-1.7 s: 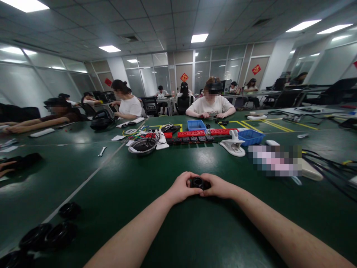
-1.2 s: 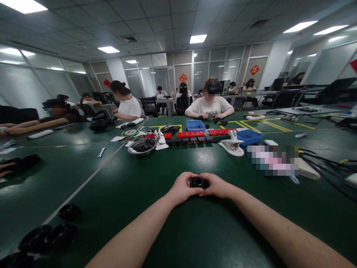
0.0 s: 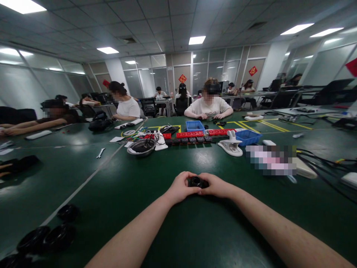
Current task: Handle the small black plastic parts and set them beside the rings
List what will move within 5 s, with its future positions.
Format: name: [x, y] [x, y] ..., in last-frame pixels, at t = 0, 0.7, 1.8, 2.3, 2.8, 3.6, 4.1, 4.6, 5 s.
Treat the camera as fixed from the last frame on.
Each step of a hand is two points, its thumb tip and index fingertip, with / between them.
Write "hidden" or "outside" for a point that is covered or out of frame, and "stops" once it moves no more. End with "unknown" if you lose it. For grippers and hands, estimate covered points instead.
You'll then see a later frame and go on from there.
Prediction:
right hand: [199, 194]/[196, 184] [200, 194]/[197, 185] [200, 194]/[195, 185] [200, 194]/[195, 185] [196, 194]/[200, 184] [200, 193]/[193, 183] [199, 192]/[194, 184] [199, 193]/[199, 184] [193, 186]/[197, 180]

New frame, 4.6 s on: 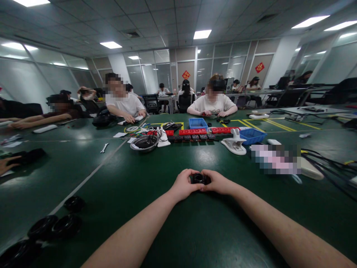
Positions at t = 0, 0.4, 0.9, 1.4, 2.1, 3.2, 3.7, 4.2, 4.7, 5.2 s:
black plastic ring nut: [200, 179] [195, 176] [198, 180] [199, 179] [198, 178] [197, 179] [209, 167] [203, 176] [208, 209] [298, 191]
short black plastic sleeve: [199, 177] [196, 175] [199, 177] [199, 177] [198, 177] [195, 181] [192, 177] [194, 183] stops
left hand: [202, 187]/[199, 175] [201, 181]/[195, 172] [202, 187]/[199, 175] [202, 187]/[200, 174] [202, 186]/[197, 175] [203, 194]/[198, 176] [199, 185]/[195, 175] [189, 168]/[186, 159] [180, 163]/[181, 159] [190, 172]/[187, 166]
right hand: [201, 190]/[201, 181] [195, 182]/[200, 178] [202, 190]/[196, 180] [201, 190]/[196, 180] [198, 190]/[201, 181] [197, 184]/[196, 170] [205, 170]/[206, 160] [195, 181]/[195, 163] [207, 221]/[202, 200] [287, 194]/[292, 182]

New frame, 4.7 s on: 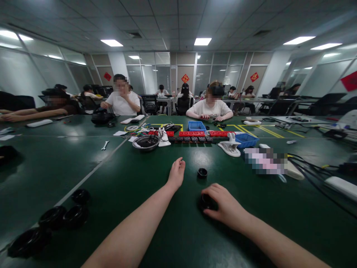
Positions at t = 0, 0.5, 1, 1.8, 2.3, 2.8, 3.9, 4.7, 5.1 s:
black plastic ring nut: [208, 201] [283, 188] [277, 187] stops
short black plastic sleeve: [202, 173] [202, 173] [202, 173] [245, 213] [316, 183] [284, 182] [281, 185] stops
left hand: [183, 161]/[182, 158] [192, 169]/[188, 164] [190, 175]/[187, 167] stops
right hand: [207, 211]/[202, 194] [274, 191]/[279, 181] [265, 193]/[266, 191] [249, 225]/[241, 209] [307, 179]/[321, 176] [279, 186]/[286, 181] [283, 184]/[288, 185] [189, 183]/[189, 181] [188, 185]/[188, 185]

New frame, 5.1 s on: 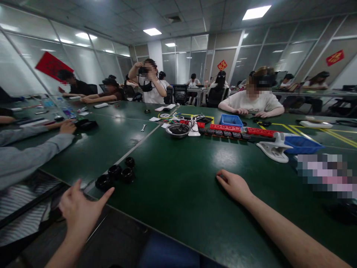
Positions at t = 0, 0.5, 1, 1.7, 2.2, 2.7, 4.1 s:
black plastic fitting with ring: [104, 182] [103, 184] [113, 199] [224, 178] [233, 167] stops
left hand: [109, 186]/[80, 177] [112, 184]/[99, 186] [119, 205]/[114, 199] [230, 190]/[225, 176] [239, 181]/[232, 157] [235, 174]/[235, 161] [235, 175]/[236, 162]
right hand: [218, 176]/[217, 177] [219, 178]/[218, 177] [220, 178]/[218, 178] [233, 169]/[230, 172] [245, 156]/[238, 159] [240, 177]/[231, 165] [238, 177]/[230, 167]

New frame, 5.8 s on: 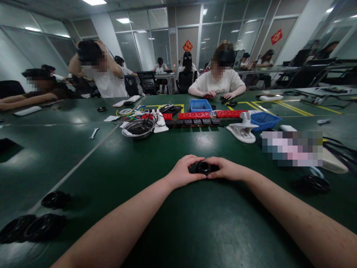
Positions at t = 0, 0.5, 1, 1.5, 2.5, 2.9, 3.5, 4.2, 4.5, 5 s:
left hand: [205, 177]/[207, 159] [204, 172]/[200, 159] [204, 174]/[203, 158] [204, 175]/[204, 161] [206, 176]/[202, 163] [206, 176]/[203, 163] [205, 173]/[200, 162] stops
right hand: [208, 177]/[201, 169] [199, 174]/[205, 167] [206, 177]/[197, 163] [206, 176]/[199, 168] [204, 180]/[198, 165] [207, 177]/[202, 171] [198, 178]/[200, 164] [206, 176]/[201, 169] [205, 175]/[201, 167] [200, 180]/[198, 164]

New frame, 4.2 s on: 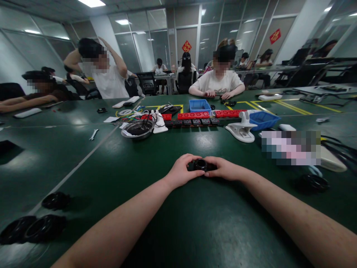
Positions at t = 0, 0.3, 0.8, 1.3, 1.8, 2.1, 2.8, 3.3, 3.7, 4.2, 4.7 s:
right hand: [205, 175]/[200, 169] [204, 175]/[200, 167] [199, 180]/[197, 164] [205, 178]/[199, 170] [205, 178]/[198, 169] [203, 178]/[201, 168] [207, 178]/[199, 169] [207, 176]/[201, 170] [204, 177]/[204, 168] [198, 175]/[201, 165] [207, 179]/[200, 170]

